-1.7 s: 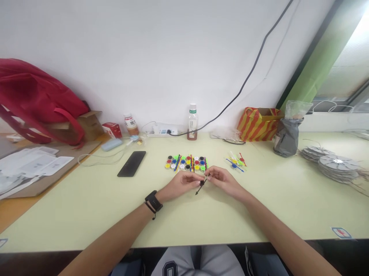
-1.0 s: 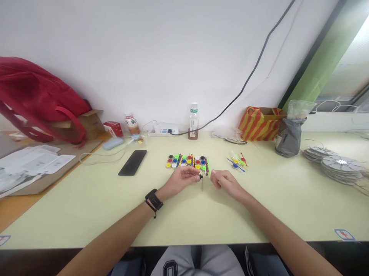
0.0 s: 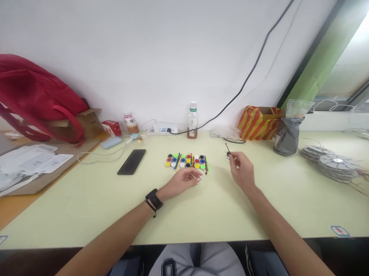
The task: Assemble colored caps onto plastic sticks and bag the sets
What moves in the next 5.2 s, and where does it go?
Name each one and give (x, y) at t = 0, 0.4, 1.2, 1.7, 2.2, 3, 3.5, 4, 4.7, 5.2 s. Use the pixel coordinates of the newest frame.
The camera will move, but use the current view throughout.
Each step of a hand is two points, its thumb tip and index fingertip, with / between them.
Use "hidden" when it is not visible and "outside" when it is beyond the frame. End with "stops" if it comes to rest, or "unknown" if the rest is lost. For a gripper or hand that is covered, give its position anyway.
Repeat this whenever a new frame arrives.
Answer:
black stick with black cap: (228, 153) (225, 167) stops
clear plastic zip bag: (221, 133) (221, 133) (221, 133) (221, 133) (215, 135) (193, 140) (190, 135) (193, 134) (192, 126) (191, 124)
left hand: (201, 181)/(202, 177) (201, 182)/(202, 180) (200, 181)/(201, 182) (192, 149)/(193, 146) (173, 144)/(176, 141) (197, 142)/(198, 145) (191, 138)/(190, 141) (190, 127)/(190, 133) (185, 128)/(185, 129) (185, 124)/(189, 124)
right hand: (230, 157)/(229, 158) (227, 168)/(226, 172) (227, 166)/(225, 159) (235, 142)/(228, 135) unknown

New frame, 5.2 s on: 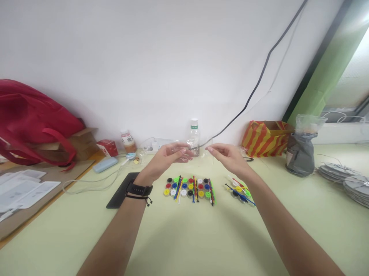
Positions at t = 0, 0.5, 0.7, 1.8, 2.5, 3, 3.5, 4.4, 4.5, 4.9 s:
clear plastic zip bag: (197, 157) (198, 157) (198, 157) (214, 170) (214, 166) (194, 171) (197, 175) (202, 173) (203, 173) (209, 173)
left hand: (188, 150)/(192, 147) (189, 153)/(195, 143) (192, 154)/(200, 145) (183, 145)/(209, 154) (213, 181)/(222, 156) (201, 177)/(199, 157) (203, 182)/(204, 163) (210, 181)/(210, 158) (209, 183)/(210, 159) (209, 196)/(213, 171)
right hand: (210, 149)/(208, 155) (208, 154)/(203, 151) (210, 155)/(200, 157) (237, 179)/(191, 170) (216, 143)/(202, 166) (225, 167)/(224, 167) (227, 172)/(227, 172) (206, 160)/(208, 153) (206, 166)/(205, 158) (215, 164)/(210, 154)

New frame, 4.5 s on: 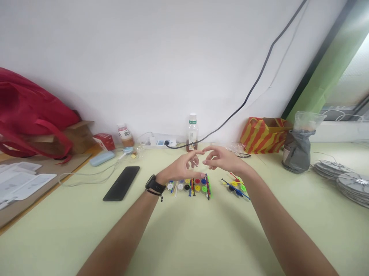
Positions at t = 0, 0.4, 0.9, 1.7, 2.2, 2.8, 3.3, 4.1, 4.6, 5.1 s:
clear plastic zip bag: (199, 168) (205, 167) (206, 171) (205, 170) (207, 168) (207, 160) (211, 165) (207, 159) stops
red stick with red cap: (237, 180) (237, 180) (237, 180) (235, 138) (227, 147) (212, 157) (213, 165) (205, 169) (202, 168) (200, 168)
yellow stick with yellow cap: (234, 183) (234, 183) (234, 183) (234, 183) (234, 183) (234, 183) (234, 183) (234, 183) (229, 175) (229, 157)
left hand: (205, 178)/(207, 154) (204, 190)/(210, 166) (209, 179)/(211, 173) (207, 179)/(205, 172) (211, 176)/(206, 172) (209, 164)/(208, 159) (218, 177)/(216, 165) (211, 169)/(211, 166) (211, 174)/(210, 168) (212, 174)/(209, 171)
right hand: (203, 161)/(202, 153) (212, 159)/(207, 149) (224, 157)/(224, 157) (245, 130)/(245, 128) (231, 136)/(230, 134) (223, 137)/(220, 132) (217, 145)/(215, 133) (222, 145)/(216, 149) (230, 174)/(229, 174) (229, 151)/(229, 147)

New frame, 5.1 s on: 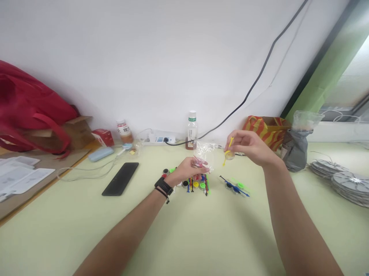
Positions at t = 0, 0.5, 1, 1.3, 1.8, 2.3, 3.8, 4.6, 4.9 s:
black stick with black cap: (229, 185) (229, 185) (229, 185) (229, 185) (229, 185) (229, 185) (230, 177) (241, 132) (223, 130)
clear plastic zip bag: (205, 157) (205, 161) (205, 161) (203, 163) (203, 163) (204, 164) (205, 167) stops
yellow stick with yellow cap: (228, 153) (222, 140) (219, 141) (218, 143) (220, 142) (208, 162) (203, 165) (202, 167) (204, 168)
blue and green capped sticks: (238, 188) (238, 188) (238, 188) (238, 188) (238, 188) (238, 188) (236, 184) (233, 140) (216, 137)
left hand: (211, 171)/(208, 168) (211, 179)/(209, 170) (210, 176)/(208, 167) (209, 174)/(207, 166) (208, 172)/(206, 166) (207, 170)/(205, 165) (210, 174)/(208, 167) (208, 179)/(206, 170) (211, 179)/(208, 171)
right hand: (228, 148)/(228, 144) (224, 134)/(229, 130) (220, 138)/(225, 137) (220, 139)/(224, 137) (221, 137)/(226, 136) (216, 144)/(216, 140) (228, 180)/(230, 177) (246, 130)/(249, 133) (228, 127)/(232, 131)

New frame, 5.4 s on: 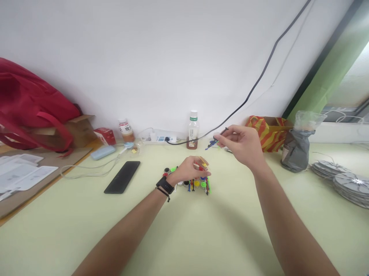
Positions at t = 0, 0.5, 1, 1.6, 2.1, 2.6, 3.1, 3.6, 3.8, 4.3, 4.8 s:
black stick with black cap: (217, 139) (217, 146) (207, 163) (202, 165) (202, 165) (201, 168) (199, 158) (199, 163) (198, 163) (195, 157) (195, 162)
clear plastic zip bag: (204, 167) (205, 167) (208, 166) (201, 166) (200, 165) (200, 166) (198, 157) (199, 160) (198, 160) (195, 157) (196, 160)
red stick with red cap: (201, 168) (202, 168) (200, 170) (197, 173) (195, 172) (196, 176) (195, 166) (197, 171) (197, 172) (191, 164) (191, 170)
blue and green capped sticks: (212, 143) (216, 153) (213, 165) (206, 169) (207, 171) (208, 175) (206, 163) (207, 165) (207, 165) (202, 163) (202, 168)
left hand: (213, 176)/(208, 167) (214, 177)/(209, 169) (213, 171)/(212, 168) (209, 159)/(206, 158) (205, 158)/(199, 155) (200, 158)/(197, 157) (200, 147)/(198, 146) (195, 156)/(193, 152) (193, 158)/(193, 153) (195, 144)/(194, 149) (190, 144)/(191, 141)
right hand: (216, 137)/(223, 142) (212, 145)/(217, 145) (214, 145)/(212, 142) (214, 150)/(207, 144) (212, 150)/(206, 144) (211, 150)/(205, 142) (203, 149)/(202, 138) (200, 151)/(200, 141) (200, 152)/(200, 141) (202, 146)/(202, 140) (206, 144)/(203, 141)

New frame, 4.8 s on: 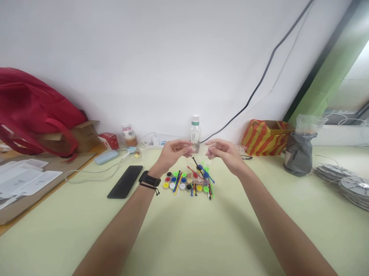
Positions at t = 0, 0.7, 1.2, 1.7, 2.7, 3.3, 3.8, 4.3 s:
red stick with red cap: (195, 175) (194, 170) (197, 171) (194, 168) (193, 169) (194, 170) (193, 169) (193, 167)
blue and green capped sticks: (206, 172) (205, 169) (207, 168) (205, 167) stops

